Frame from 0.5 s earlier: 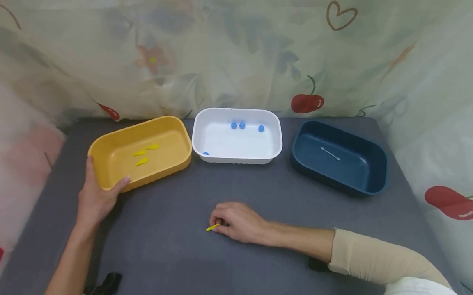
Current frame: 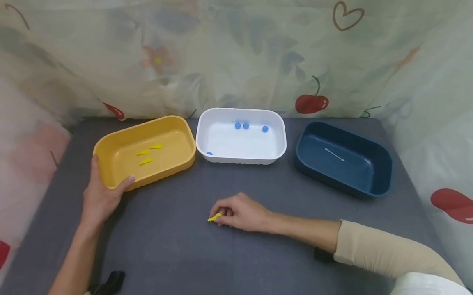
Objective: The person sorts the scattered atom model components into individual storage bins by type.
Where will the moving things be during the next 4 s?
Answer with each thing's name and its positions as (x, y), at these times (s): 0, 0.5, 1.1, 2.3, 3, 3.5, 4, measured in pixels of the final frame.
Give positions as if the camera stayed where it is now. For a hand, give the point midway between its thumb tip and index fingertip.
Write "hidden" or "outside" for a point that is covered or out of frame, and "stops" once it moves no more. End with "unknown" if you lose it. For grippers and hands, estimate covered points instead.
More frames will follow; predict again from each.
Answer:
small yellow plastic model piece: (215, 217) (206, 202) (185, 182) (161, 144) (155, 143) (154, 147) (156, 151)
right hand: (214, 218) (206, 203) (187, 183) (165, 143) (160, 142) (159, 146) (164, 149)

